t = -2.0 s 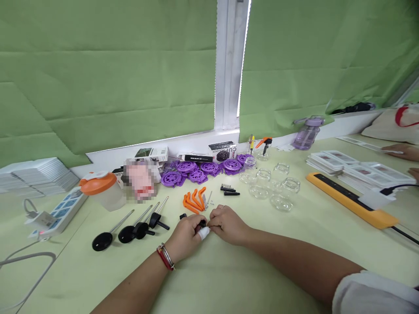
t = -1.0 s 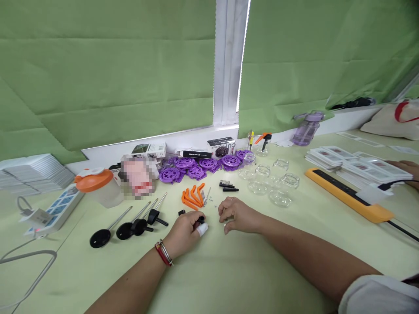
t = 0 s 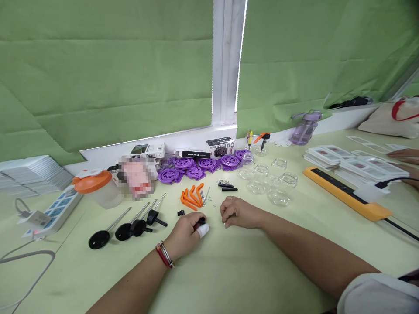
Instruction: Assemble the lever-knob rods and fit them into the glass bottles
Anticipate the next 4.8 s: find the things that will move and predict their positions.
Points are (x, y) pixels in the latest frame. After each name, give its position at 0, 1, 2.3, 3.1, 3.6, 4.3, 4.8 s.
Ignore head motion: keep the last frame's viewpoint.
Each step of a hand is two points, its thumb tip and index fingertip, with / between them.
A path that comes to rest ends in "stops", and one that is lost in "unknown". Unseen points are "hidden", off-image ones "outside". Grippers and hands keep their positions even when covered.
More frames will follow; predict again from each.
black L-shaped plastic spout: (200, 222) (203, 224) (200, 229) (204, 227) (206, 223) (223, 233) (217, 227)
left hand: (207, 226)/(207, 226) (210, 226)/(211, 228) (193, 229)/(194, 229) (211, 236)/(204, 224) (208, 234)/(208, 219) (223, 232)/(218, 225) (219, 232)/(215, 233)
right hand: (224, 228)/(223, 226) (206, 222)/(204, 220) (198, 221)/(198, 218) (201, 218)/(203, 217) (222, 212)/(227, 211) (221, 210)/(220, 212) (214, 211)/(214, 211)

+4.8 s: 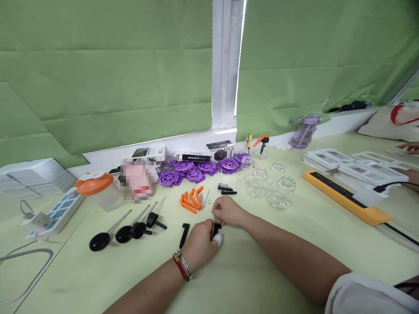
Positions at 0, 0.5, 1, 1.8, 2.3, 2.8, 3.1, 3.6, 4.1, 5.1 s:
black L-shaped plastic spout: (184, 234) (184, 234) (184, 234) (184, 234) (185, 235) (188, 234) (189, 235) (192, 240) hidden hidden
black L-shaped plastic spout: (216, 229) (213, 226) (208, 221) (206, 228) (203, 233) (198, 233) (195, 234) (195, 237) (195, 237) hidden
black L-shaped plastic spout: (229, 193) (229, 193) (229, 193) (229, 193) (229, 193) (229, 193) (229, 193) (227, 192) (213, 205) (200, 227)
left hand: (218, 235)/(214, 236) (214, 233)/(211, 234) (209, 228)/(210, 223) (180, 235)/(191, 218) (187, 226)/(187, 227) (184, 225)/(188, 229) (184, 225)/(187, 228) (192, 218)/(194, 215) (197, 219)/(200, 206) (207, 230)/(207, 231)
right hand: (214, 214)/(214, 214) (209, 209)/(210, 211) (207, 211)/(206, 216) (204, 218)/(205, 217) (199, 223)/(199, 223) (196, 224)/(195, 225) (194, 226)/(193, 227) (232, 194)/(228, 191) (216, 210)/(214, 208) (226, 185)/(222, 185)

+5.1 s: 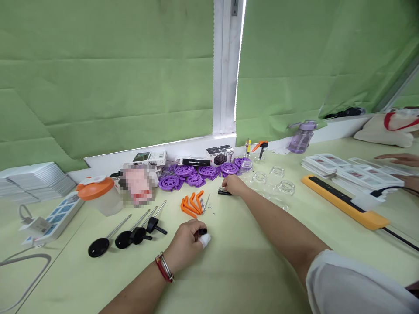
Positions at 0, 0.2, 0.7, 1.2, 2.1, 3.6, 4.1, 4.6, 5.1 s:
small metal spring: (223, 188) (223, 188) (216, 214) hidden hidden (219, 216) (219, 216) hidden hidden
right hand: (226, 189)/(222, 189) (228, 189)/(222, 189) (222, 215)/(213, 212) (217, 223)/(207, 219) (216, 224)/(212, 220) (214, 240)/(210, 243) (214, 240)/(209, 244) (209, 223)/(204, 227) (208, 228)/(201, 229)

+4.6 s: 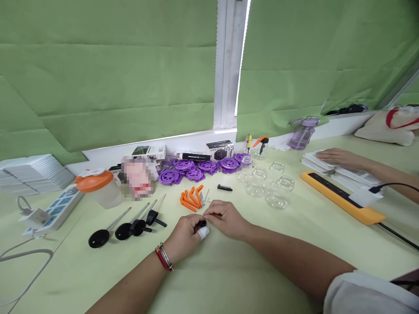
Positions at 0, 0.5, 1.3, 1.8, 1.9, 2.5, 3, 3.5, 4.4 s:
right hand: (208, 217)/(203, 220) (208, 221)/(200, 223) (223, 215)/(221, 215) (213, 207)/(211, 206) (212, 209)/(210, 209) (210, 219)/(207, 221) (208, 228)/(207, 226) (205, 221)/(206, 220) (224, 187)/(221, 185)

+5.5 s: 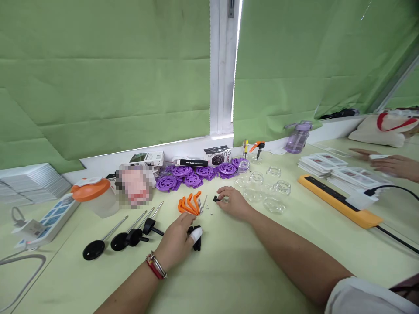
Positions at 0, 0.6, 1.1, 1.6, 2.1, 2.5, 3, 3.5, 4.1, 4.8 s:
black L-shaped plastic spout: (218, 200) (208, 243) (207, 232) stops
small metal spring: (224, 201) (225, 206) (223, 212) (220, 217) (219, 219) hidden hidden hidden hidden hidden
left hand: (199, 230)/(199, 222) (204, 232)/(205, 238) (208, 235)/(206, 235) stops
right hand: (219, 203)/(218, 203) (205, 236)/(204, 236) (215, 218)/(214, 216) (226, 218)/(225, 219) (226, 218)/(223, 221) (224, 219)/(217, 223) (221, 221)/(215, 225) (214, 221)/(207, 220) (217, 217)/(210, 214) (220, 216)/(215, 216)

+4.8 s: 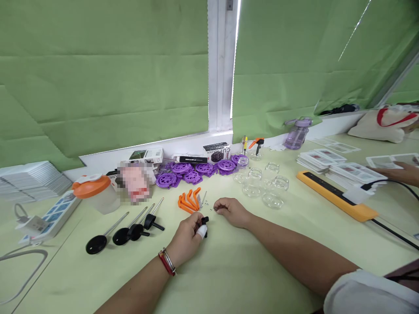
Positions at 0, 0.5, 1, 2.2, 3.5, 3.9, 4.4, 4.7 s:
small metal spring: hidden hidden hidden hidden (212, 225) (208, 206) (202, 214) hidden
right hand: (219, 211)/(215, 211) (218, 210)/(215, 209) (224, 205)/(222, 208) (205, 220)/(201, 223) (215, 229)/(211, 226) (212, 209)/(206, 204) (208, 217)/(203, 214) (208, 224)/(206, 224)

